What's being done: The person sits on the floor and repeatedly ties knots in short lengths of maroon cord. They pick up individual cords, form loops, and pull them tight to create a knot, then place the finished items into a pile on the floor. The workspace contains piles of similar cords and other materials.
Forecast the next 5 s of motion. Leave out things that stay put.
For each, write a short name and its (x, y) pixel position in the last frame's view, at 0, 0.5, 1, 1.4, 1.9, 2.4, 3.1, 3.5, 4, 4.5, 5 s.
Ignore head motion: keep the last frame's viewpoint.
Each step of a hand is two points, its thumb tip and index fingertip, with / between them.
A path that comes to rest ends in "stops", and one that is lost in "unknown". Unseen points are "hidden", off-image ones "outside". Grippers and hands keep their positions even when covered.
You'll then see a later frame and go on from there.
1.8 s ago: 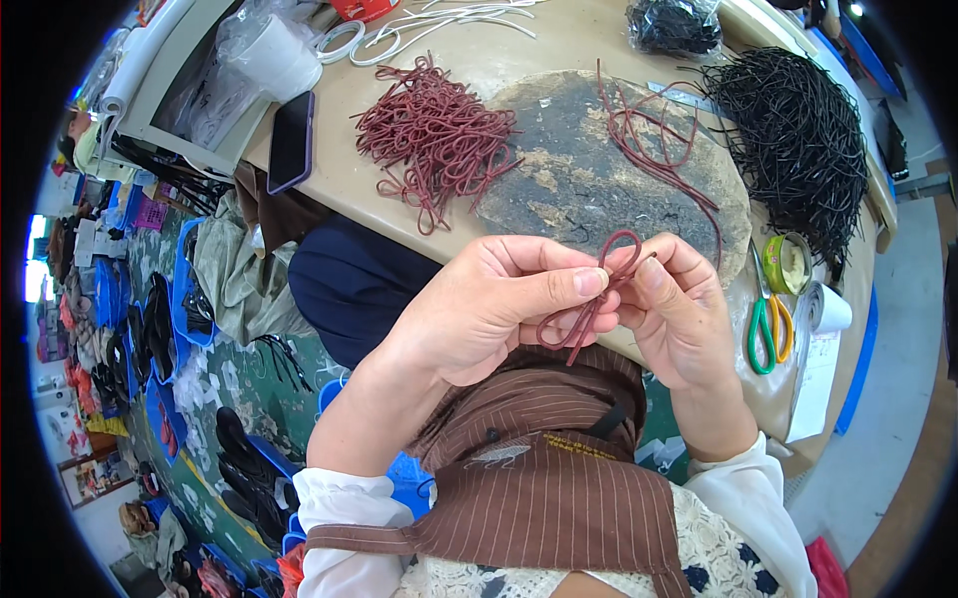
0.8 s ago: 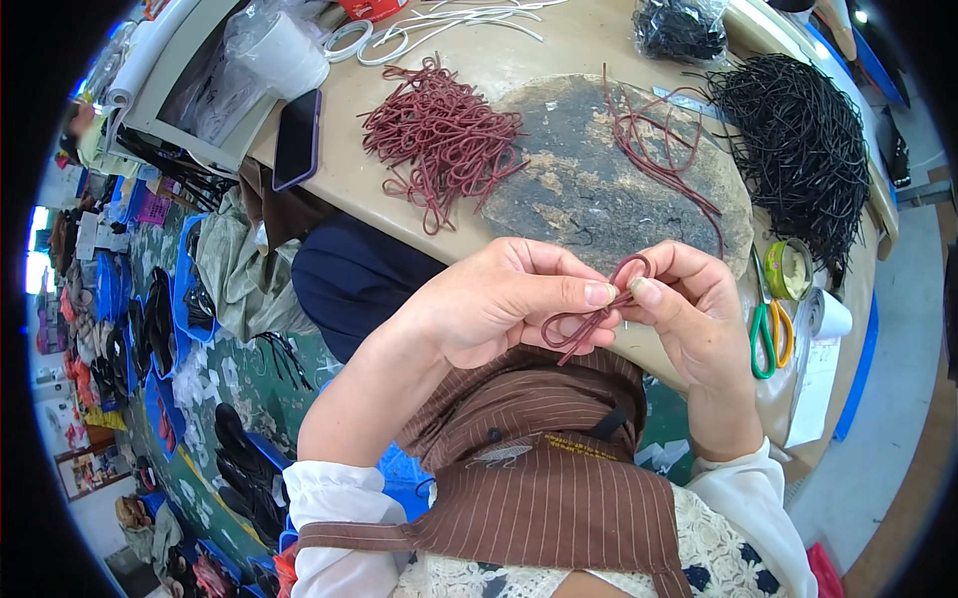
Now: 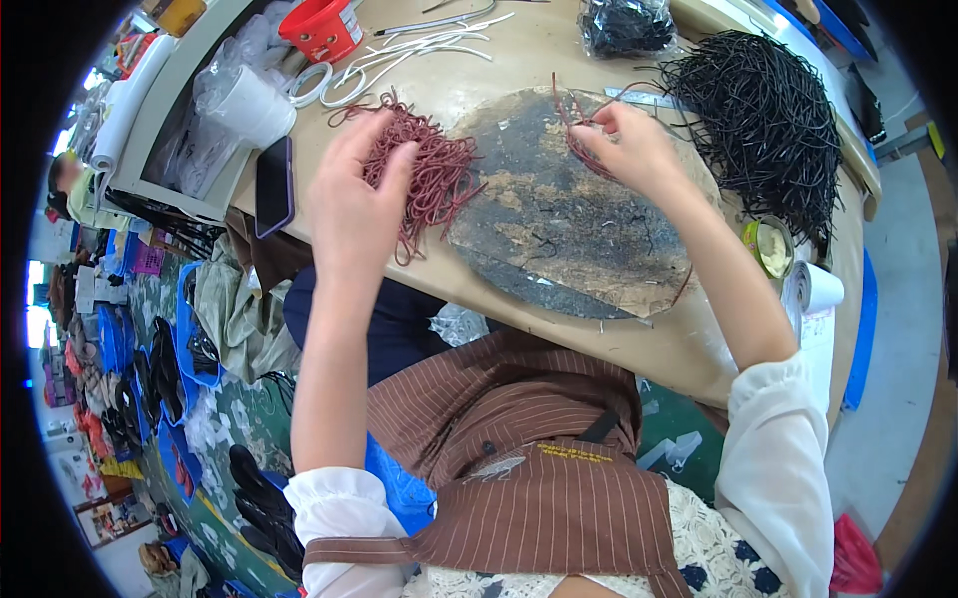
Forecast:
maroon cord: (584, 138) (572, 224) (560, 183) (526, 217) (479, 238) (472, 271) (557, 294) (533, 296) (519, 292) (517, 288) (523, 296)
left hand: (422, 156)/(408, 132) (525, 247)/(536, 214) (514, 200)/(527, 180) (518, 219)/(544, 220) (464, 214)/(484, 203) (454, 260)/(480, 249) (546, 337)/(533, 259) (528, 332)/(453, 230) (517, 306)/(521, 297) (501, 300)/(521, 299) (497, 299)/(530, 301)
right hand: (588, 136)/(600, 125) (591, 233)/(597, 223) (603, 213)/(590, 208) (526, 188)/(517, 180) (478, 318)/(476, 245) (567, 305)/(545, 285) (588, 264)/(571, 249) (569, 319)/(567, 309) (532, 332)/(538, 319) (528, 317)/(550, 310) (523, 327)/(551, 296)

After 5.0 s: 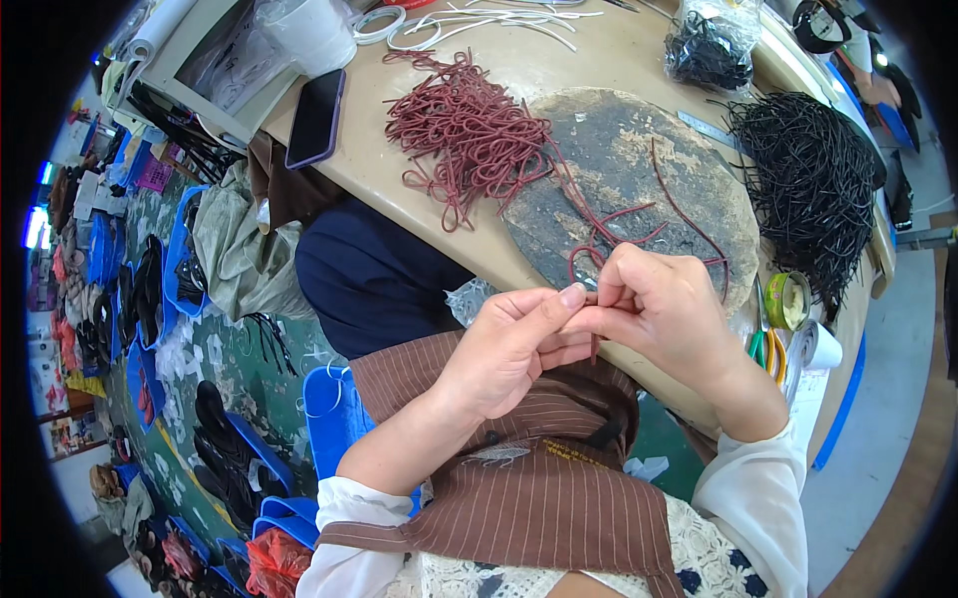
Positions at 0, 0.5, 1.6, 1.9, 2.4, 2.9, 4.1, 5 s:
maroon cord: (587, 292) (592, 280) (609, 312) (628, 288) (618, 303) (615, 305) (627, 294) hidden
left hand: (562, 289)/(590, 298) (559, 266)/(575, 267) (606, 304)/(611, 308) (624, 277)/(632, 286) (609, 288)/(620, 299) (618, 301)/(622, 312) (571, 275)/(601, 267) (494, 138)/(494, 120)
right hand: (580, 323)/(616, 298) (604, 307)/(610, 295) (633, 278)/(624, 268) (663, 275)/(648, 261) (710, 269)/(652, 276) (653, 298)/(637, 285) (679, 284)/(661, 283) (628, 265)/(639, 232)

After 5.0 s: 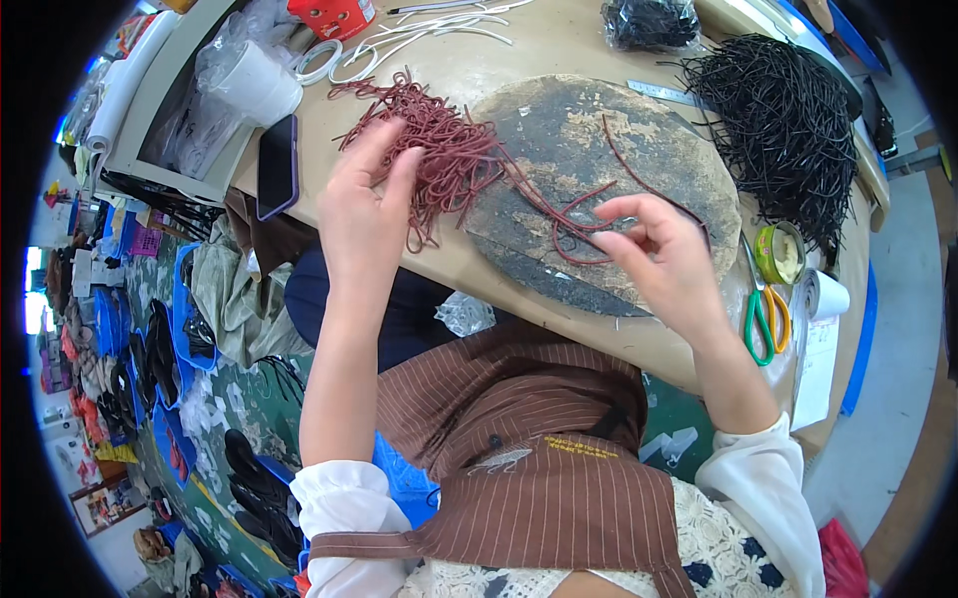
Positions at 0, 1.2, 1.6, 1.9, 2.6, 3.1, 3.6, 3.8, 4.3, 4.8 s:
maroon cord: (587, 229) (576, 253) (570, 263) (555, 252) (550, 261) (558, 292) (605, 320) (601, 326) (582, 286) (540, 265)
left hand: (430, 156)/(428, 138) (575, 248)/(595, 247) (567, 264)/(585, 256) (561, 259)/(576, 248) (552, 246)/(570, 245) (558, 307)/(581, 307) (588, 351)/(564, 253) (592, 352)/(523, 221) (568, 308)/(573, 269) (520, 279)/(539, 270)
right hand: (595, 252)/(603, 216) (605, 236)/(589, 224) (591, 217)/(577, 200) (574, 239)/(575, 228) (546, 265)/(533, 215) (605, 299)/(591, 283) (642, 284)/(637, 270) (597, 290)/(592, 281) (602, 353)/(588, 331) (548, 306)/(565, 298)

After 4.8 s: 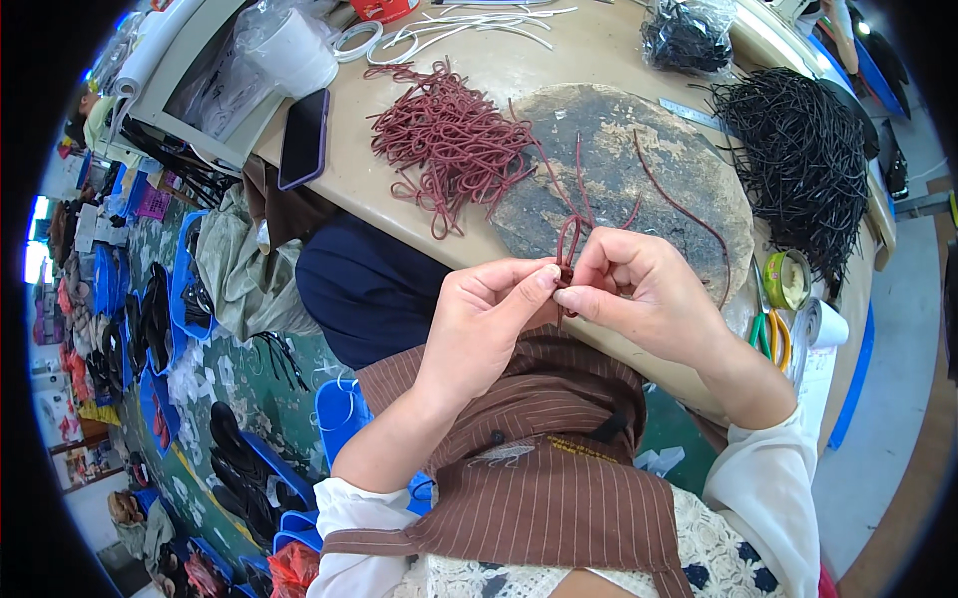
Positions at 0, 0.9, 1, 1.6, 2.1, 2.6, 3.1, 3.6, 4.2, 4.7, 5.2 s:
maroon cord: (567, 262) (588, 291) (584, 290) (584, 306) (595, 341) (614, 304) (617, 321) (608, 310) (612, 294) (608, 284) (592, 302)
left hand: (548, 273)/(566, 266) (555, 291)/(583, 288) (560, 281)/(583, 270) (543, 281)/(557, 281) (575, 299)/(586, 334) (609, 294)/(616, 305) (607, 311)/(605, 320) (608, 312)/(604, 320) (592, 289)/(590, 290) (582, 278)/(584, 279) (552, 264)/(572, 281)
right hand: (571, 302)/(589, 295) (583, 320)/(612, 291) (588, 316)/(609, 289) (605, 322)/(599, 334) (622, 313)/(619, 308) (651, 286)/(634, 273) (696, 279)/(642, 287) (638, 310)/(624, 292) (631, 297)/(643, 275) (633, 281)/(638, 260) (647, 260)/(613, 274)

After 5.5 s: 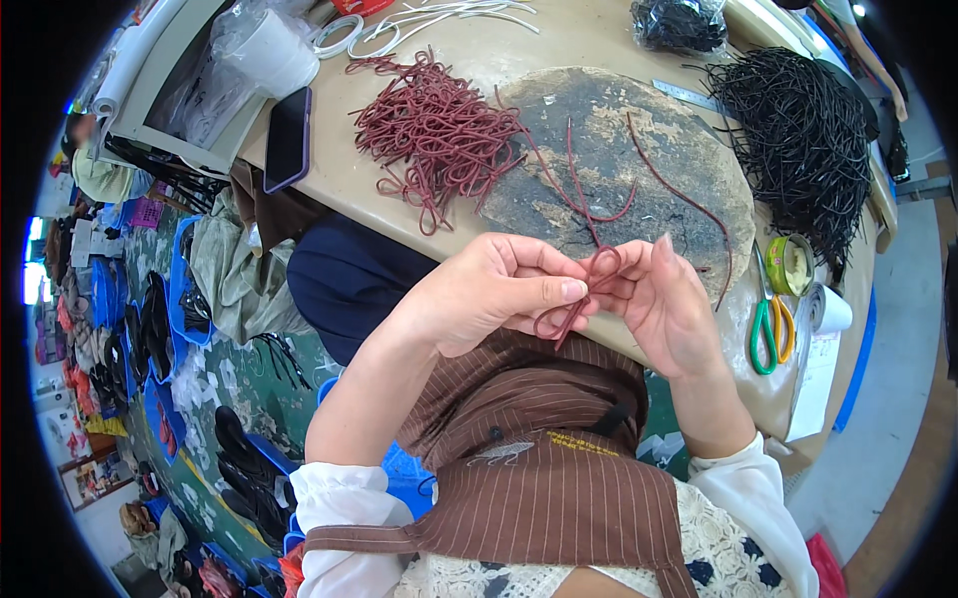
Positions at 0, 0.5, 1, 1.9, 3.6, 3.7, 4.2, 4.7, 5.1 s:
maroon cord: (582, 293) (583, 312) (588, 325) hidden hidden hidden hidden hidden hidden
maroon cord: (584, 209) (584, 209) (584, 209) (569, 200) (535, 252) (513, 259) (562, 289) (614, 362) (578, 314)
left hand: (577, 283)/(584, 287) (578, 301)/(575, 306) (577, 320)/(572, 322) (550, 239)/(556, 218) (530, 245)/(548, 242) (508, 248)/(529, 244) (563, 296)/(580, 288) (587, 386)/(580, 285) (563, 335)/(556, 262)
right hand: (640, 251)/(611, 264) (617, 286)/(607, 287) (623, 299)/(619, 302) (580, 178)/(599, 168) (549, 306)/(554, 249) (570, 324)/(564, 282) (605, 284)/(598, 272) (654, 320)/(654, 305) (622, 377)/(610, 340)

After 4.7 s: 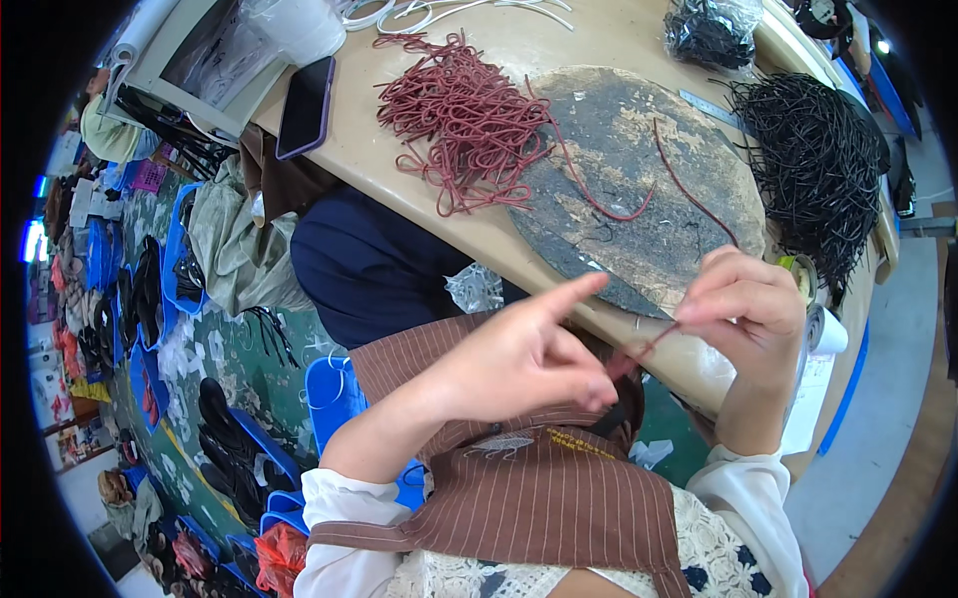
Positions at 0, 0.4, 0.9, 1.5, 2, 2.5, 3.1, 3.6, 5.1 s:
maroon cord: (632, 359) (601, 307) (582, 289) (585, 298) (584, 285) (563, 284) (609, 295) stops
left hand: (600, 382)/(598, 280) (583, 328)/(581, 254) (562, 298)/(574, 292) (561, 297)/(589, 305) (557, 272)/(573, 264) (525, 268)/(540, 257) (601, 290)/(614, 293) (603, 285)/(612, 293) (581, 318)/(584, 311)
right hand: (673, 321)/(677, 306) (639, 374)/(631, 336) (577, 328)/(591, 322) (577, 336)/(611, 312) (597, 303)/(605, 293) (595, 302)/(593, 304) (642, 268)/(624, 252) (698, 255)/(645, 255) (616, 305)/(620, 256)

